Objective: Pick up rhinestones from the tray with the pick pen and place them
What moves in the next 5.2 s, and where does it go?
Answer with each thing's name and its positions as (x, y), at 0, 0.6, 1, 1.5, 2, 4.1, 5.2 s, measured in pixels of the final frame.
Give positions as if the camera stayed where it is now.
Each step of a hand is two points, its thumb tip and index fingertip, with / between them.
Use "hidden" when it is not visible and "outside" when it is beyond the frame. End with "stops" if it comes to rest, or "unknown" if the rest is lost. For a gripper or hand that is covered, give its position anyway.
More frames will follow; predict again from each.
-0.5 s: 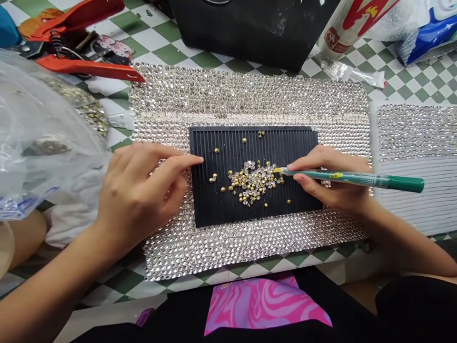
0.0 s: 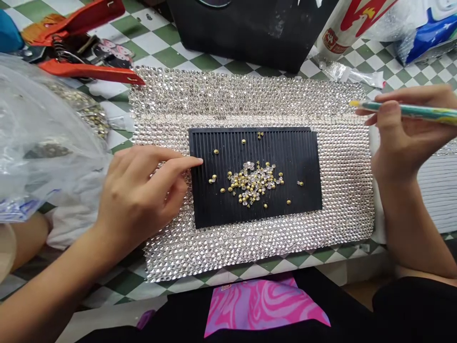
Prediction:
green pick pen with yellow tip: (418, 111) (410, 116) (412, 121) (343, 182) (412, 132) (416, 133) (418, 129)
right hand: (372, 109)/(373, 102) (360, 111)/(359, 110) (360, 120)/(362, 111) (304, 177)/(288, 173) (378, 125)/(374, 113) (385, 124)/(378, 111) (378, 129)/(393, 99)

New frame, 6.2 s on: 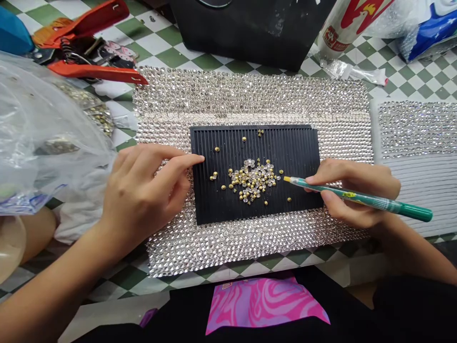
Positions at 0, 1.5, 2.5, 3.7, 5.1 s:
green pick pen with yellow tip: (358, 197) (361, 181) (371, 182) (435, 119) (377, 178)
right hand: (316, 192)/(304, 185) (320, 173)/(313, 172) (328, 175)/(322, 170) (394, 106)/(394, 97) (332, 178)/(325, 176)

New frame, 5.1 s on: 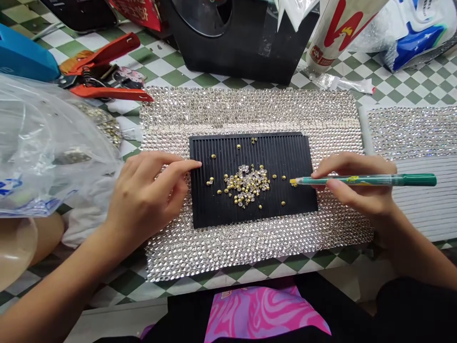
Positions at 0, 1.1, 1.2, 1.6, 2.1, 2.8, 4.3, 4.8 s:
green pick pen with yellow tip: (363, 180) (419, 122) (420, 122) (414, 122) (411, 146) (374, 190) (425, 122) (417, 122)
small gold-backed rhinestone: (296, 184) (296, 184) (296, 184) (296, 184) (296, 184) (296, 186) (357, 117) hidden
right hand: (323, 181)/(314, 180) (390, 118)/(383, 112) (387, 118)/(382, 113) (379, 122)/(375, 115) (375, 139)/(365, 134) (330, 189)/(319, 190) (391, 123)/(381, 114) (383, 121)/(375, 115)

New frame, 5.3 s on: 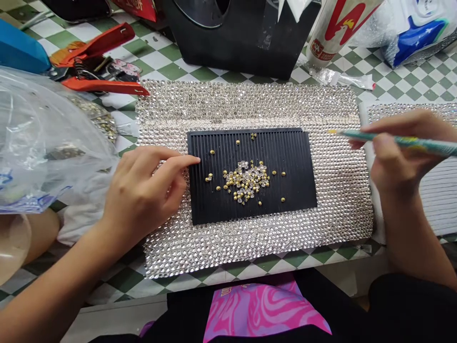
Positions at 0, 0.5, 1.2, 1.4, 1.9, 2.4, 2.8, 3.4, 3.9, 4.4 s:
green pick pen with yellow tip: (406, 142) (352, 183) (349, 183) (346, 182) (416, 134) (422, 115) (417, 116) (350, 175) (345, 176) (360, 170)
small gold-backed rhinestone: (283, 173) (283, 173) (280, 172) (279, 172) (342, 122) (357, 113) (353, 115) hidden hidden hidden
small gold-backed rhinestone: (274, 172) (274, 172) (274, 172) (274, 172) (274, 172) (274, 172) (274, 172) (274, 172) (278, 171) (289, 168)
right hand: (373, 132)/(366, 123) (316, 182)/(307, 178) (313, 183)/(304, 176) (313, 181)/(302, 175) (396, 125)/(380, 122) (390, 111)/(382, 106) (386, 114)/(379, 108) (316, 173)/(308, 165) (311, 177)/(301, 172) (324, 169)/(315, 167)

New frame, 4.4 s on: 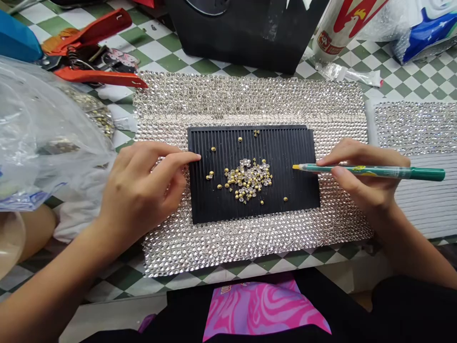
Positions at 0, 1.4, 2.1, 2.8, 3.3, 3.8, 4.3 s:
green pick pen with yellow tip: (368, 171) (362, 171) (352, 170) (362, 163) (347, 168) (351, 168) (433, 119)
small gold-backed rhinestone: (293, 167) (287, 160) (284, 160) (283, 162) (282, 161) (284, 161) (362, 113)
right hand: (329, 169)/(321, 167) (326, 170)/(317, 166) (317, 171)/(310, 164) (327, 161)/(322, 155) (316, 171)/(308, 162) (318, 169)/(311, 163) (410, 116)/(401, 110)

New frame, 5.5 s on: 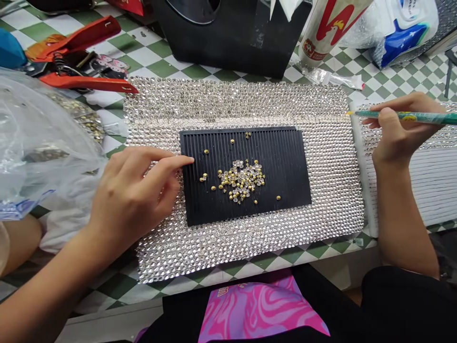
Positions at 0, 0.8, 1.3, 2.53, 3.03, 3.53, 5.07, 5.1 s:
green pick pen with yellow tip: (412, 116) (325, 212) (311, 213) (315, 212) (314, 211) (414, 102) (392, 147) (378, 159)
small gold-backed rhinestone: (256, 202) (256, 202) (252, 201) (253, 203) (254, 202) (370, 93) hidden hidden
right hand: (376, 112)/(373, 109) (295, 215)/(282, 209) (285, 217)/(275, 209) (286, 217)/(277, 210) (286, 214)/(277, 211) (409, 101)/(402, 95) (349, 150)/(341, 141) (342, 157)/(334, 147)

